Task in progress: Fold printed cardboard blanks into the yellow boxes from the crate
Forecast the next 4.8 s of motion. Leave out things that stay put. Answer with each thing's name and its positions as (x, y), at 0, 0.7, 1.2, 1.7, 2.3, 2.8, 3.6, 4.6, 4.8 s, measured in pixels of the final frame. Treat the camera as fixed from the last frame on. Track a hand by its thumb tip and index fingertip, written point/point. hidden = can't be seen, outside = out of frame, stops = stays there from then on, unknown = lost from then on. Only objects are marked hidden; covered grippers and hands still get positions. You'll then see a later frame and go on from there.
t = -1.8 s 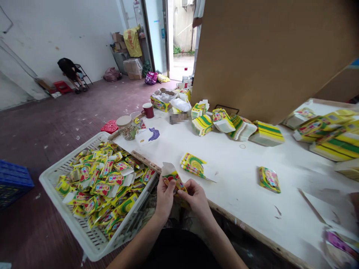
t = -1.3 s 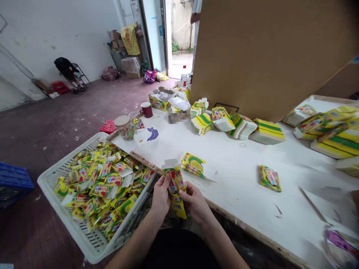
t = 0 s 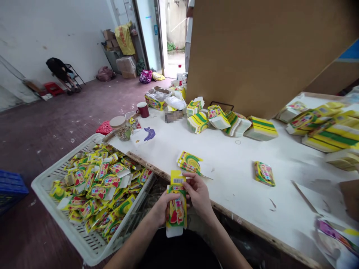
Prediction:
yellow printed cardboard box: (176, 207) (177, 186) (179, 187) (174, 183) (107, 180) hidden hidden hidden hidden
yellow printed cardboard box: (190, 162) (190, 162) (190, 162) (190, 162) (192, 161) (169, 178) (168, 177) (178, 180) (176, 178)
left hand: (180, 194)/(184, 193) (185, 198)/(175, 176) (182, 196)/(182, 179) (176, 194)/(172, 177) (122, 178)/(135, 173) (167, 177)/(174, 172) (169, 176)/(175, 174) (163, 169)/(167, 167) (174, 189)/(167, 163)
right hand: (184, 181)/(184, 176) (181, 179)/(180, 167) (178, 187)/(177, 170) (181, 186)/(175, 183) (198, 168)/(199, 166) (177, 188)/(187, 190) (173, 189)/(179, 187) (184, 179)/(183, 182) (187, 183)/(179, 182)

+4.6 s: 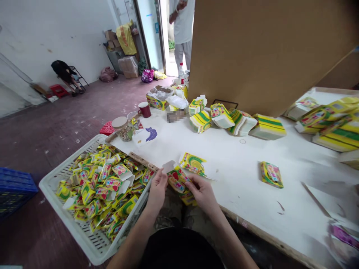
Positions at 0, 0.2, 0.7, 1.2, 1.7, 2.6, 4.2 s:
yellow printed cardboard box: (179, 182) (177, 181) (182, 187) (183, 191) (180, 184) (180, 180) (108, 168)
left hand: (164, 171)/(168, 168) (176, 192)/(168, 165) (188, 200)/(176, 175) (185, 200)/(181, 178) (178, 193)/(171, 176) (178, 187)/(172, 170) (123, 174)/(107, 169)
right hand: (186, 181)/(184, 184) (188, 185)/(181, 185) (189, 181)/(181, 175) (187, 180)/(179, 172) (185, 189)/(179, 180) (186, 186)/(182, 177) (200, 169)/(201, 165)

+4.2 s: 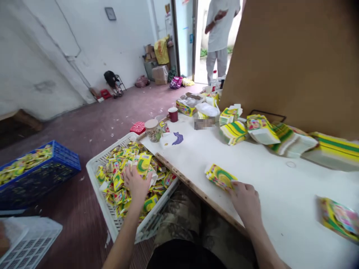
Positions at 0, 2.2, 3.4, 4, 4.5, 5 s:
yellow printed cardboard box: (222, 177) (198, 182) (203, 201) (201, 195) (179, 177) (161, 197)
left hand: (151, 172)/(139, 164) (190, 178)/(193, 176) (202, 212)/(205, 190) (200, 205)/(199, 183) (184, 185)/(173, 172) (186, 194)/(180, 176)
right hand: (230, 185)/(232, 182) (198, 194)/(202, 195) (209, 193)/(203, 178) (205, 204)/(198, 193) (216, 190)/(219, 180) (219, 191)/(225, 190)

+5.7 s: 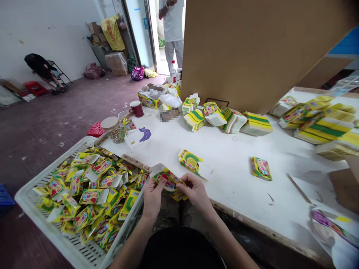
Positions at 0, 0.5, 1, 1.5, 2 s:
yellow printed cardboard box: (169, 182) (170, 185) (176, 187) (172, 185) (114, 180)
left hand: (164, 177)/(163, 174) (179, 194)/(171, 172) (179, 196)/(177, 176) (173, 195)/(169, 177) (123, 183)/(134, 178)
right hand: (178, 182)/(180, 185) (183, 182)/(188, 165) (176, 190)/(175, 169) (180, 190)/(174, 184) (195, 169)/(197, 165)

